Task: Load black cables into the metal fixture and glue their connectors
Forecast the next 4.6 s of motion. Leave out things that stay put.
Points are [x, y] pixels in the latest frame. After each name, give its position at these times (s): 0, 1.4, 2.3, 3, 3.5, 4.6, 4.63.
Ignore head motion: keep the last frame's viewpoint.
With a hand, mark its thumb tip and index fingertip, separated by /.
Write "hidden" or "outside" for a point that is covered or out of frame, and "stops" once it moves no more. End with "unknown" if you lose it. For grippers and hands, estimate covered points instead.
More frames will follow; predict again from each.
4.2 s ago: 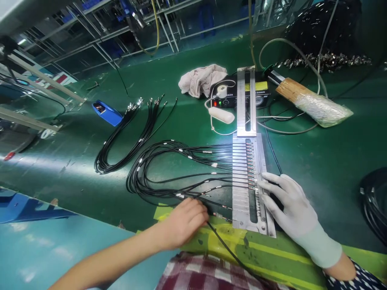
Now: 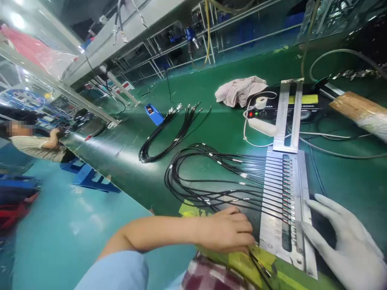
black cable with metal connector: [239, 209] [249, 207] [248, 203] [250, 207] [247, 206] hidden hidden
black cable with metal connector: [235, 230] [235, 230] [235, 230] [231, 223] [228, 219] [250, 214] [250, 214]
left hand: [250, 256]/[251, 239] [259, 217]/[267, 216] [257, 219]/[267, 218] [266, 223]/[285, 224] [235, 220]/[235, 225] [270, 235]/[284, 230] [271, 235]/[284, 230]
right hand: [302, 219]/[303, 200] [308, 218]/[304, 203] [307, 217]/[303, 203] [310, 225]/[306, 207] [310, 224]/[305, 209] stops

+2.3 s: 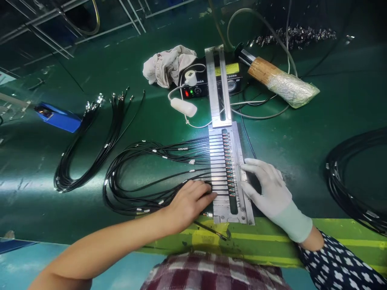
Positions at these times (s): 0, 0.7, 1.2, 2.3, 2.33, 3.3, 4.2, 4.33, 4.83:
black cable with metal connector: [204, 214] [194, 211] [187, 210] [204, 196] [204, 196] [196, 199] hidden hidden hidden
black cable with metal connector: [201, 225] [201, 225] [201, 225] [201, 225] [201, 225] [199, 224] [205, 206] stops
left hand: [207, 200]/[217, 195] [217, 199]/[231, 192] [189, 210]/[191, 213] [218, 210]/[229, 199] [218, 211]/[229, 200] [195, 228]/[205, 224] [207, 215]/[223, 205] [207, 214]/[222, 206] [214, 217]/[229, 206]

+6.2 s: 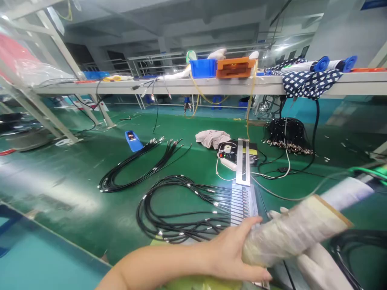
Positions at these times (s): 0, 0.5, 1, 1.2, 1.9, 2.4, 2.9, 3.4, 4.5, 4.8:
glue dispenser pen: [345, 194] [349, 240] outside [381, 263] [294, 219] [300, 248] [301, 248] [302, 247] stops
plastic-wrapped cardboard pen holder: [293, 232] [269, 252] [274, 176] [291, 176] stops
left hand: outside/[261, 218] outside/[250, 243] [276, 192]/[273, 180] [271, 191]/[267, 189] [234, 188]/[235, 184] stops
right hand: [302, 245]/[291, 211] [361, 233]/[315, 210] [374, 224]/[340, 211] [333, 220]/[321, 215] [260, 192]/[260, 190] [257, 200]/[257, 194] stops

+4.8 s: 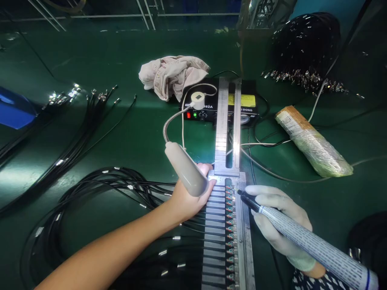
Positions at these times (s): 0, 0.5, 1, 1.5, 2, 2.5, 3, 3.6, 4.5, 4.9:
glue dispenser pen: [305, 239] [306, 241] [308, 248] [308, 245] [310, 248] [309, 246] [306, 242] [309, 256] stops
right hand: [256, 209]/[256, 203] [257, 209]/[255, 204] [260, 218]/[258, 211] [258, 214]/[257, 208] [260, 217]/[258, 211] [259, 216]/[258, 210] [258, 214]/[258, 207] [258, 222]/[257, 215] [261, 226]/[258, 219] [261, 225]/[258, 218]

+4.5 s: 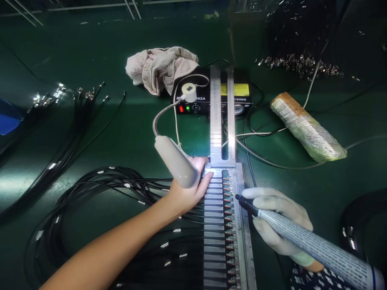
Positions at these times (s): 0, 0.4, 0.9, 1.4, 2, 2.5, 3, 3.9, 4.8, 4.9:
glue dispenser pen: [306, 240] [305, 238] [301, 233] [303, 235] [305, 239] [308, 241] [305, 245] [308, 248] [305, 244] [305, 243]
right hand: [257, 213]/[254, 206] [257, 211]/[254, 205] [255, 209]/[253, 202] [255, 209]/[253, 202] [255, 211]/[253, 204] [259, 215]/[258, 207] [256, 218]/[255, 210] [259, 220]/[257, 213] [256, 217]/[255, 209] [256, 217]/[254, 209]

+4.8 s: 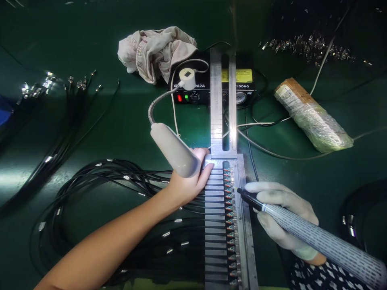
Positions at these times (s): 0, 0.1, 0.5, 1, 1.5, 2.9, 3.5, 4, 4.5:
glue dispenser pen: [309, 233] [309, 232] [314, 235] [313, 244] [313, 247] [322, 265] [318, 260] [319, 262] [315, 258]
right hand: [258, 207]/[257, 199] [258, 207]/[257, 199] [263, 211]/[262, 201] [260, 216]/[259, 208] [260, 218]/[260, 210] [268, 230]/[269, 221] [262, 227]/[262, 217] stops

